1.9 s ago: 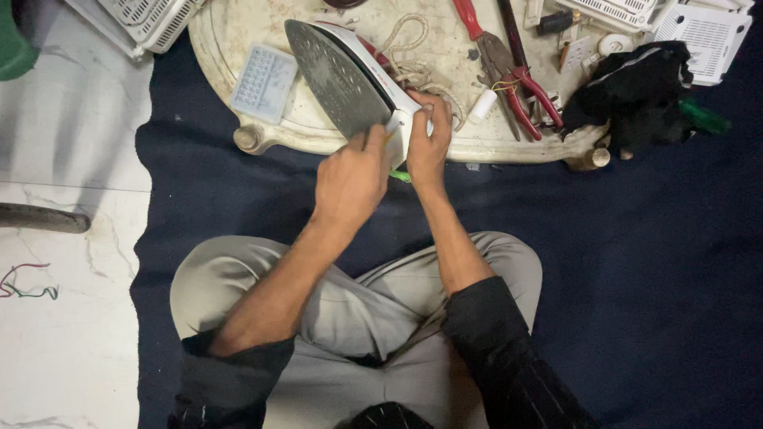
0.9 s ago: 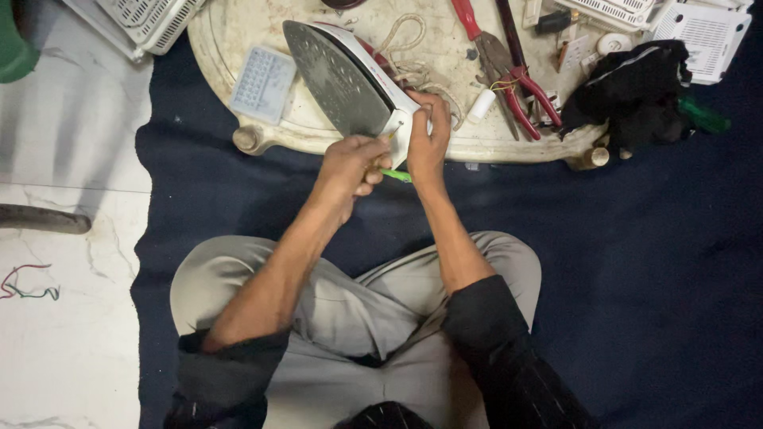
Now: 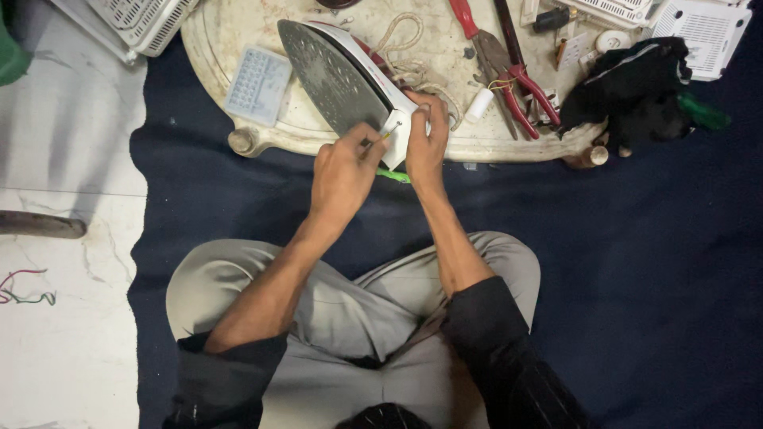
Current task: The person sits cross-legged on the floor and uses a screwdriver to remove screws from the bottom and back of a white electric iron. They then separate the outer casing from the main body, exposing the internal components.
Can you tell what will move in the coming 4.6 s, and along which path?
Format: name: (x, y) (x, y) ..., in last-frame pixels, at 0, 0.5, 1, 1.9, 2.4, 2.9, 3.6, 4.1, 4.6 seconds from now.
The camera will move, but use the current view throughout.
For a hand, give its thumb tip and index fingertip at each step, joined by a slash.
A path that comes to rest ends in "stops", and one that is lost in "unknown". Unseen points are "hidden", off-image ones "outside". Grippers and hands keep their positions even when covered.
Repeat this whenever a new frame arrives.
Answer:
left hand: (385, 141)/(377, 143) (379, 137)/(384, 149) (369, 159)/(375, 142) (376, 156)/(377, 140) (382, 148)/(375, 147) (380, 142)/(378, 150) (376, 155)/(383, 139) (382, 141)/(374, 148) (377, 157)/(370, 142)

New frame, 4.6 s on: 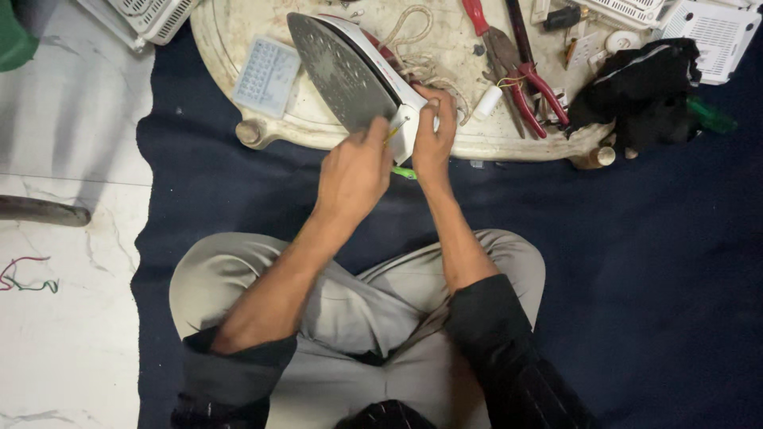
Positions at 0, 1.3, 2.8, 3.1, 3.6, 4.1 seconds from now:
left hand: (386, 152)/(379, 137) (382, 150)/(381, 138) (393, 142)/(382, 139) (386, 135)/(382, 140) (388, 158)/(374, 146) (390, 139)/(382, 136)

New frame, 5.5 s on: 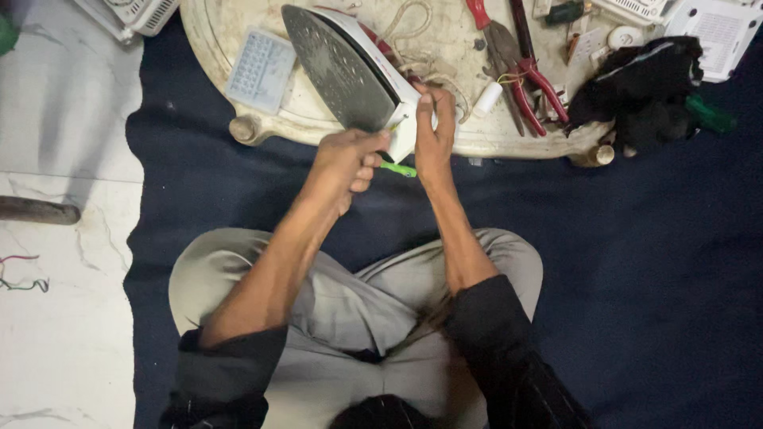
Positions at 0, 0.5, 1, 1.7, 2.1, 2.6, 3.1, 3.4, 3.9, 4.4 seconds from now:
left hand: (384, 136)/(380, 149) (382, 157)/(366, 145) (378, 155)/(381, 138) (382, 159)/(370, 143) (377, 160)/(377, 135) (387, 137)/(383, 150) (385, 151)/(367, 142) (386, 149)/(369, 145) (387, 136)/(375, 141) (384, 155)/(371, 142)
right hand: (426, 96)/(416, 90) (426, 96)/(415, 88) (420, 95)/(415, 87) (422, 94)/(416, 87) (424, 96)/(416, 88) (424, 95)/(418, 88) (416, 105)/(415, 86) (404, 120)/(412, 89) stops

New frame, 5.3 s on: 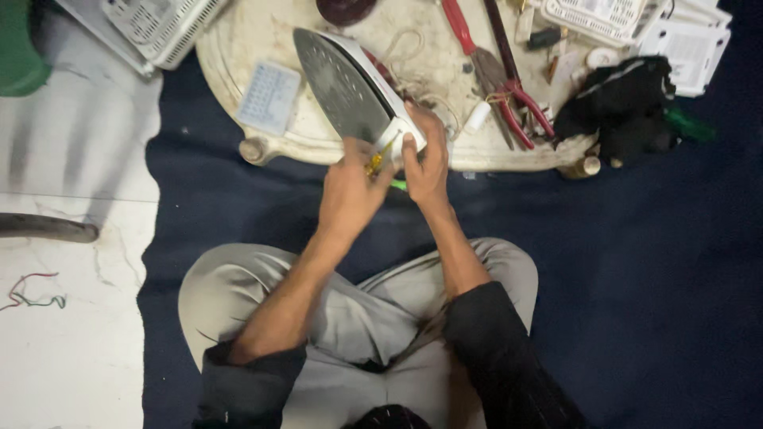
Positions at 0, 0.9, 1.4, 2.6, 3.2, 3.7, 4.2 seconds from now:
yellow screwdriver: (377, 160) (380, 157) hidden (381, 146) (382, 143) hidden hidden
left hand: (389, 162)/(369, 147) (390, 168)/(373, 158) (375, 163)/(375, 154) (385, 149)/(372, 151) (386, 148)/(373, 146) (382, 156)/(385, 147) (387, 150)/(373, 149)

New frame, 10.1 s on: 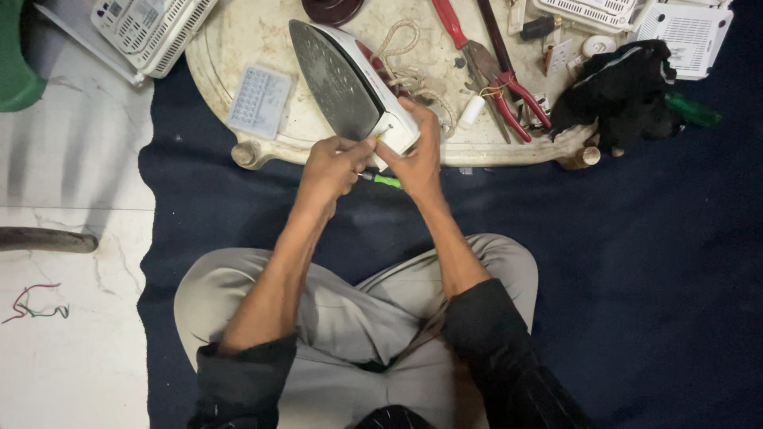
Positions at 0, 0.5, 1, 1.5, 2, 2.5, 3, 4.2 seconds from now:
white electric iron: (348, 87) (349, 85) (349, 84) (351, 64) (392, 45) (416, 33) (403, 45) (425, 47)
yellow screwdriver: (374, 142) (378, 136) (372, 143) (375, 134) (398, 180) (412, 181) (406, 204) (411, 206)
left hand: (371, 141)/(363, 158) (367, 150)/(366, 140) (369, 144)/(362, 158) (374, 143)/(369, 134) (413, 180)/(410, 144) (426, 187)/(415, 166) (390, 214)/(413, 181) (430, 210)/(399, 179)
right hand: (379, 143)/(407, 101) (381, 142)/(403, 98) (379, 142)/(403, 97) (381, 139)/(401, 96) (413, 141)/(463, 77) (425, 140)/(470, 83) (429, 159)/(489, 91) (437, 155)/(506, 97)

